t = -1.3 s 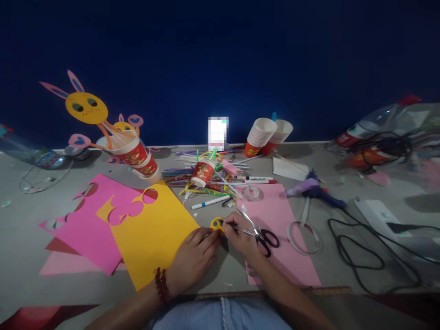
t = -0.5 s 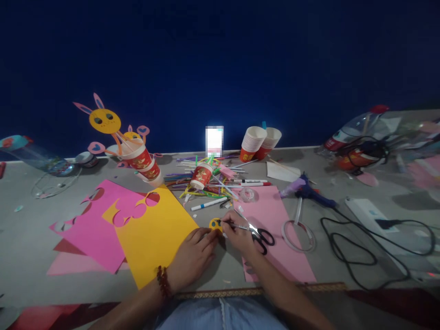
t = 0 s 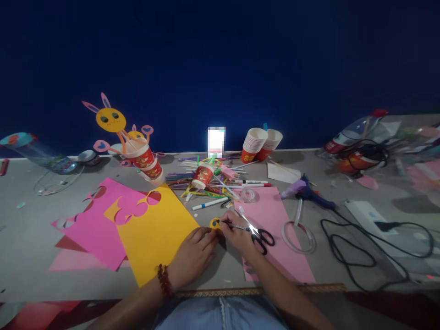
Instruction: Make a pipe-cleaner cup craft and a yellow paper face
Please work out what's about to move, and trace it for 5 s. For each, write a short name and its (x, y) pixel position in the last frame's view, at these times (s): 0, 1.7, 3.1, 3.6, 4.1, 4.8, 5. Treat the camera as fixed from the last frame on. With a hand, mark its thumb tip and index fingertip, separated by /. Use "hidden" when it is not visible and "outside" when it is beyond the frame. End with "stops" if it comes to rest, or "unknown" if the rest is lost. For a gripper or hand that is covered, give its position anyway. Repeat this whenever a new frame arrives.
black ballpoint pen: (238, 227) (277, 219) (267, 218) (240, 230) stops
left hand: (215, 253)/(219, 240) (208, 245)/(217, 235) (212, 253)/(217, 237) (217, 255)/(219, 238) stops
right hand: (222, 221)/(222, 226) (262, 214)/(256, 213) (257, 223)/(250, 214) (225, 225)/(225, 229) stops

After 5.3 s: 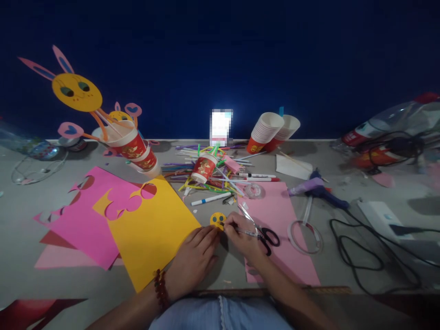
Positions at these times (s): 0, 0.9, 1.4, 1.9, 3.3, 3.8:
black ballpoint pen: (244, 232) (245, 231) (245, 231) (245, 231) (252, 228) (290, 248)
right hand: (228, 223)/(228, 231) (230, 224)/(230, 232) (231, 223)/(231, 231) (231, 222)/(231, 231) (235, 217)/(232, 219) (271, 227)/(262, 219)

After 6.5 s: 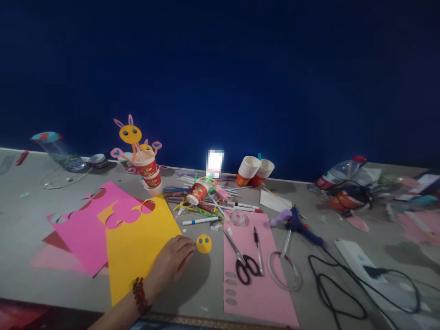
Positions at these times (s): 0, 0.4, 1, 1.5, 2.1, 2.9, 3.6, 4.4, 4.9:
white marker with red cap: (248, 209) (248, 209) (237, 225) (225, 244) (223, 258) (225, 253) stops
left hand: (192, 252)/(199, 251) (197, 266)/(207, 260) (194, 260)/(203, 257) (203, 256)/(204, 260) (206, 271)/(203, 282) (199, 268)/(200, 269) stops

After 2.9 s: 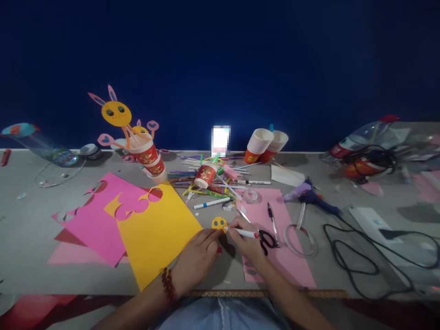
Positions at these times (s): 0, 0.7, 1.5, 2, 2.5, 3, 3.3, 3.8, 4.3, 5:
right hand: (232, 227)/(232, 233) (230, 226)/(230, 233) (232, 225)/(232, 233) (233, 225)/(233, 233) (231, 226)/(231, 233) (233, 222)/(234, 228) (227, 224)/(229, 231) (226, 224)/(228, 233) (223, 225)/(226, 233) (222, 225)/(226, 233)

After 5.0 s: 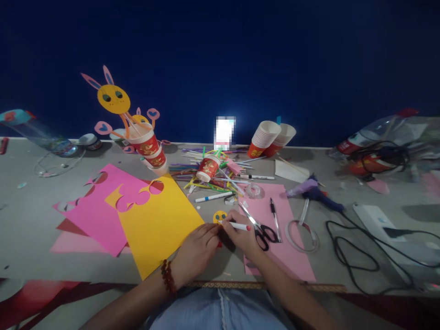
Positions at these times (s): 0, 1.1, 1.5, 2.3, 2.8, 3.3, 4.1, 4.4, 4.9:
white marker with red cap: (236, 225) (237, 226) (242, 225) (259, 244) (255, 251) (259, 251) (267, 196) stops
white marker with black cap: (261, 177) (261, 177) (261, 177) (261, 177) (261, 177) (261, 177) (261, 177) (252, 177) (249, 220)
left hand: (219, 244)/(222, 242) (219, 244)/(220, 243) (219, 244)/(219, 244) (223, 247)/(228, 242) (234, 258)/(235, 256) (242, 266)/(235, 266) (222, 242)/(225, 242) (222, 246)/(225, 247) (220, 236)/(223, 223)
right hand: (224, 219)/(227, 227) (226, 219)/(228, 228) (230, 217)/(231, 226) (249, 235)/(251, 248) (247, 244)/(248, 258) (253, 241)/(244, 261) (281, 194)/(272, 184) (265, 178)/(261, 179) (262, 223)/(256, 223)

